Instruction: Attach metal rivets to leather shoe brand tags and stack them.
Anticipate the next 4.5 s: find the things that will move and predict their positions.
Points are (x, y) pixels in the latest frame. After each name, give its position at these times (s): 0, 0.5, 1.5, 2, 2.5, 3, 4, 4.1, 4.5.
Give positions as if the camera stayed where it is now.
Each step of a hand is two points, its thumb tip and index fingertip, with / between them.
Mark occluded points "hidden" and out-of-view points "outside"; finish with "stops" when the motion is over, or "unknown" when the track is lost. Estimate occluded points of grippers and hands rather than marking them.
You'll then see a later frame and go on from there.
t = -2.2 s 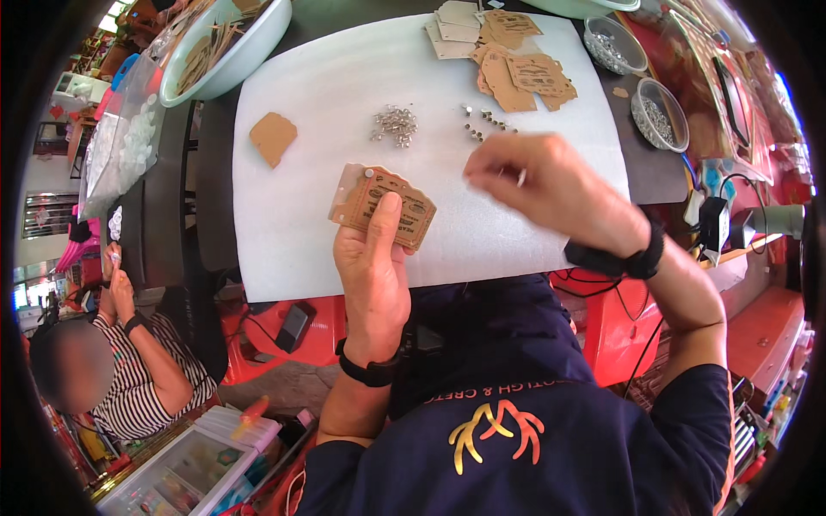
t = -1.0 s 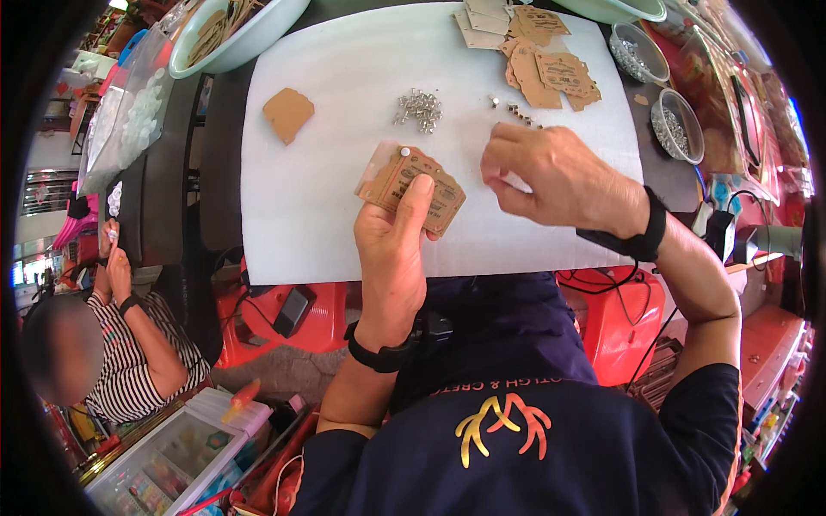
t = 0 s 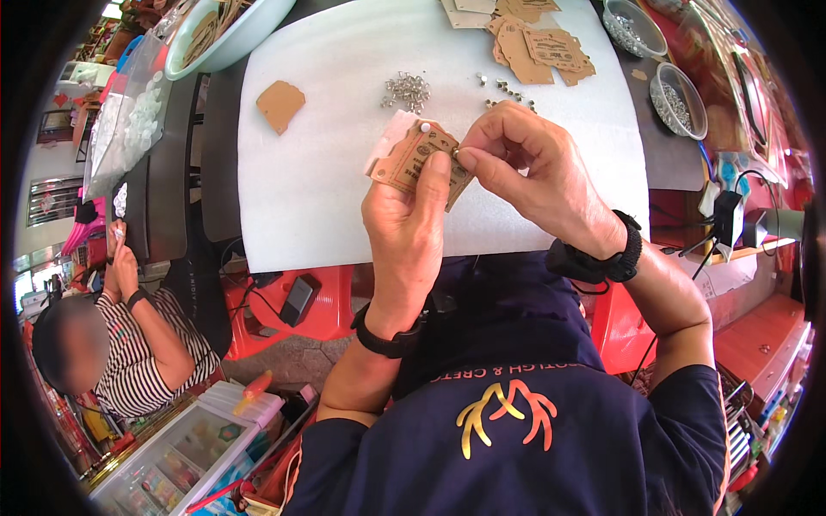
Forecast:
brown printed tag with pale backing: (418, 159) (421, 161) (441, 165) (657, 167) (668, 168) (659, 166) (662, 165) (674, 171) (652, 150)
silver rivet cap: (456, 154) (457, 152) hidden hidden hidden hidden (673, 162) (684, 169) (677, 145)
left hand: (439, 158)/(435, 130) (443, 159)/(444, 135) (464, 169)/(456, 136) (538, 207)/(536, 194) (668, 224)/(668, 195) (652, 223)/(665, 183) (655, 221)/(667, 181) (665, 227)/(678, 192) (651, 216)/(644, 193)
right hand: (467, 158)/(473, 151) (466, 156)/(470, 153) (485, 160)/(479, 163) (678, 163)/(671, 173) (674, 161)/(673, 168) (671, 162)/(674, 172) (670, 189)/(663, 202) (682, 192)/(674, 200) (682, 198)/(662, 207)

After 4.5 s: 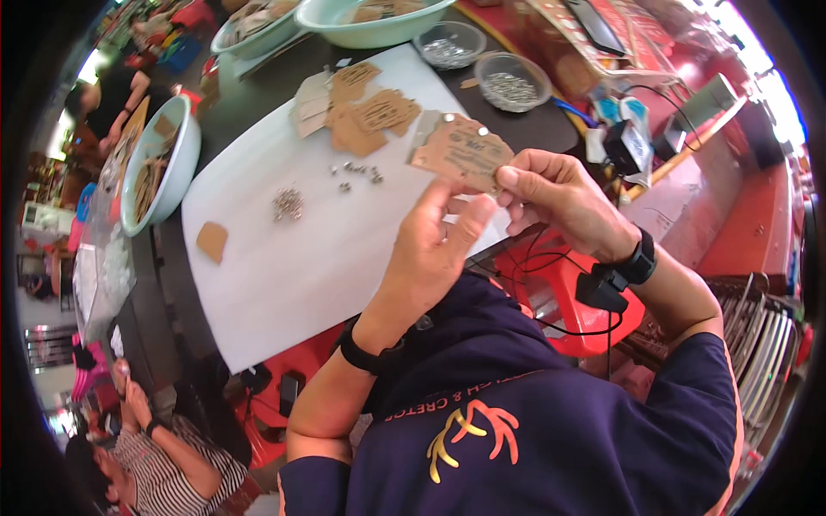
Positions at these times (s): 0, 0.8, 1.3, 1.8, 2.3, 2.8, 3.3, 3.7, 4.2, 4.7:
brown printed tag with pale backing: (461, 151) (278, 258) (270, 273) (268, 285) (260, 295) (263, 291) (257, 281) (261, 270) (262, 242) (263, 240)
silver rivet cap: (483, 130) (297, 233) (289, 256) (283, 273) (272, 281) (277, 278) (267, 266) (271, 251) (275, 223) (274, 221)
left hand: (483, 205)/(481, 188) (294, 278)/(315, 269) (303, 290)/(309, 282) (289, 298)/(295, 283) (274, 307)/(278, 292) (276, 305)/(283, 291) (271, 293)/(278, 280) (277, 279)/(282, 266) (283, 254)/(285, 244) (285, 252)/(285, 241)
right hand: (509, 170)/(501, 189) (317, 239)/(330, 259) (309, 261)/(318, 278) (299, 283)/(314, 286) (313, 198)/(316, 194) (294, 211)/(296, 206) (328, 226)/(335, 220) (330, 219)/(335, 213) (305, 244)/(310, 250) (306, 245)/(312, 247)

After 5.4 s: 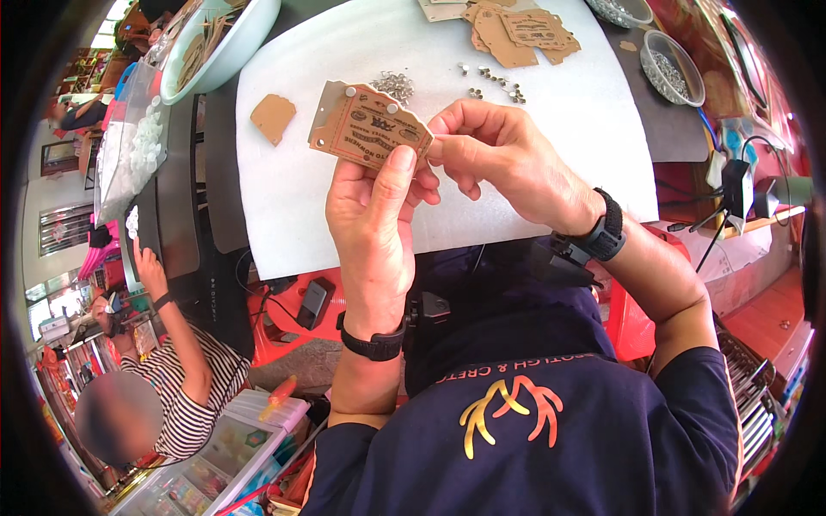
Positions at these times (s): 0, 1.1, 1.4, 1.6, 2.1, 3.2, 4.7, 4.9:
brown printed tag with pale backing: (369, 126) (374, 118) (376, 118) (380, 117) (410, 114) (364, 137) (385, 121) (384, 127)
small metal rivet post: hidden hidden hidden hidden (430, 175) (403, 188) hidden hidden
left hand: (401, 152)/(401, 135) (407, 139)/(411, 121) (409, 138)/(415, 123) (408, 137)/(425, 126) (397, 144)/(425, 126) (385, 204)/(392, 159) (407, 157)/(401, 130) (405, 152)/(391, 128)
right hand: (433, 145)/(428, 151) (440, 122)/(423, 134) (442, 122)/(427, 139) (449, 123)/(429, 139) (443, 154)/(437, 157) (416, 191)/(430, 173) (436, 163)/(452, 145) (434, 159)/(447, 144)

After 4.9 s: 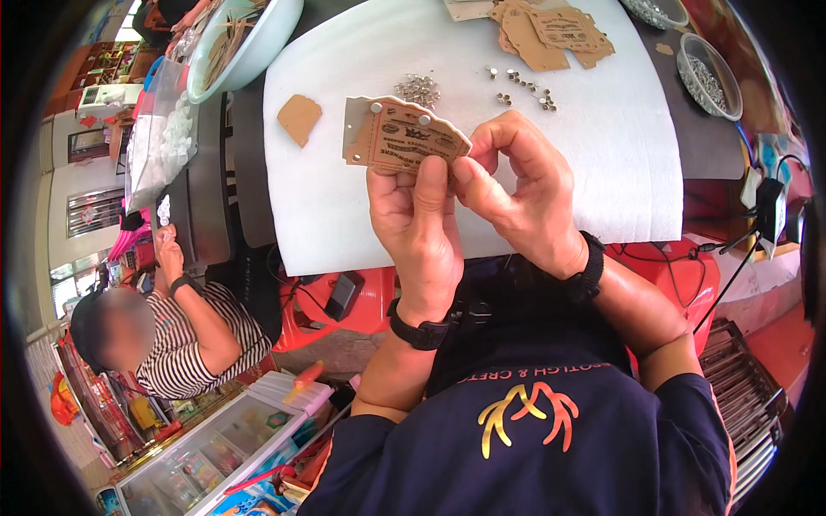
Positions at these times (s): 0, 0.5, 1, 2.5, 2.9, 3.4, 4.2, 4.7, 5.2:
brown printed tag with pale backing: (405, 135) (404, 128) (409, 127) (405, 158) (404, 152) (404, 149) (398, 147) (396, 155) (412, 166)
silver rivet cap: (423, 120) (432, 108) (435, 105) (418, 128) (426, 123) (425, 122) (417, 120) (421, 125) (442, 142)
left hand: (426, 163)/(413, 136) (437, 155)/(420, 130) (437, 154)/(424, 138) (449, 173)/(457, 154) (450, 167)/(464, 149) (440, 162)/(453, 149) (433, 159)/(450, 149) (431, 165)/(442, 156) (441, 180)/(452, 163)
right hand: (458, 169)/(471, 154) (474, 140)/(463, 149) (483, 141)/(468, 149) (472, 136)/(468, 139) (473, 137)/(470, 139) (472, 147)/(471, 137) (472, 160)/(479, 152) (479, 153)/(477, 151) (467, 171)/(466, 167)

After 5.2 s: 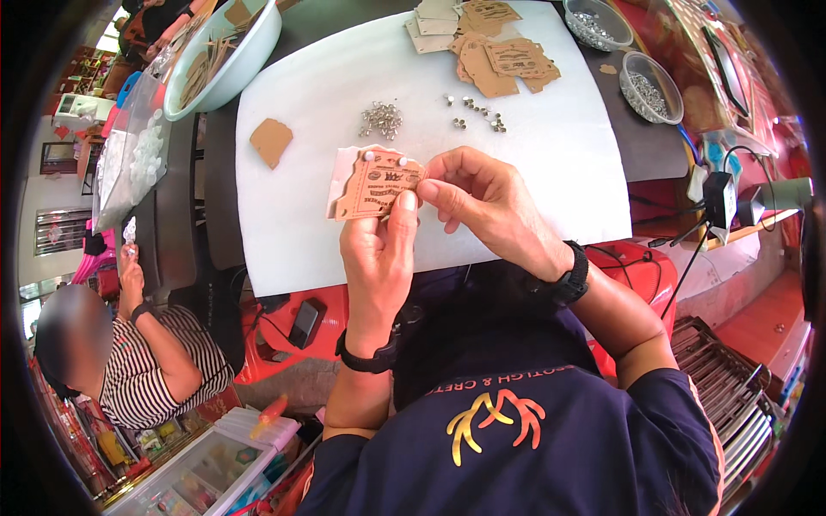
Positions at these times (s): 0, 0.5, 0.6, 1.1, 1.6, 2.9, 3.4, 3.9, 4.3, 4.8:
silver rivet cap: (403, 161) (392, 161) (393, 160) (398, 160) (403, 163) (403, 164) (403, 165) (398, 163) (388, 152) (395, 153)
silver rivet cap: hidden hidden hidden hidden hidden hidden hidden (474, 97) (433, 186) (419, 184)
right hand: (425, 185)/(424, 184) (424, 187)/(425, 188) (424, 187)/(427, 191) (487, 88)/(487, 84) (462, 90)/(466, 91) (475, 78)/(476, 73) (478, 93)/(478, 91) (478, 96)/(489, 96) (444, 187)/(446, 187) (428, 186)/(432, 187)

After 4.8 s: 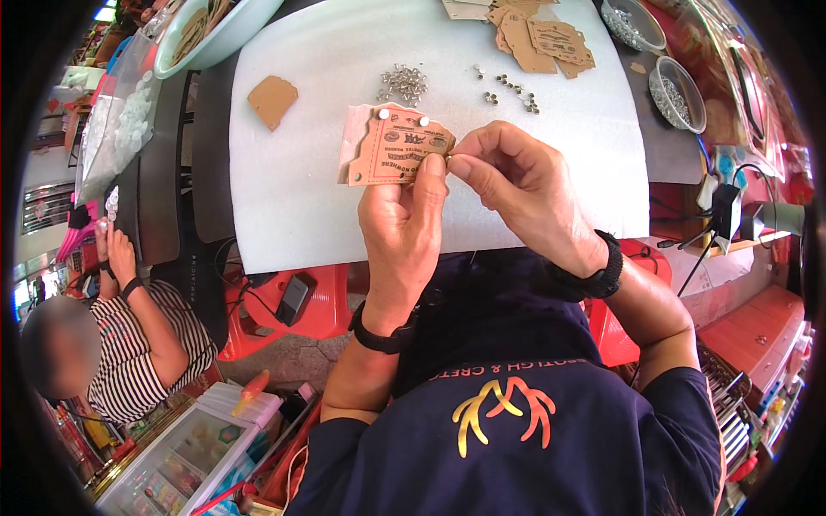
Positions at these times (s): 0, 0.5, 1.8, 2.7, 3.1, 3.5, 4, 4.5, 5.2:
brown printed tag with pale backing: (395, 146) (402, 145) (480, 128) (659, 142) (654, 139) (656, 140) (672, 172) hidden hidden
silver rivet cap: (423, 121) (431, 122) (507, 111) hidden hidden hidden hidden hidden hidden
left hand: (434, 159)/(442, 156) (438, 159)/(447, 153) (473, 158)/(480, 141) (670, 208)/(680, 174) (657, 208)/(669, 171) (654, 210)/(671, 171) (660, 240)/(674, 203) (565, 205)/(575, 163) (477, 195)/(478, 167)
right hand: (459, 162)/(461, 163) (463, 160)/(464, 159) (542, 150)/(524, 158) (672, 158)/(672, 166) (668, 160)/(671, 169) (679, 162)/(676, 170) (685, 183)/(685, 177) unknown

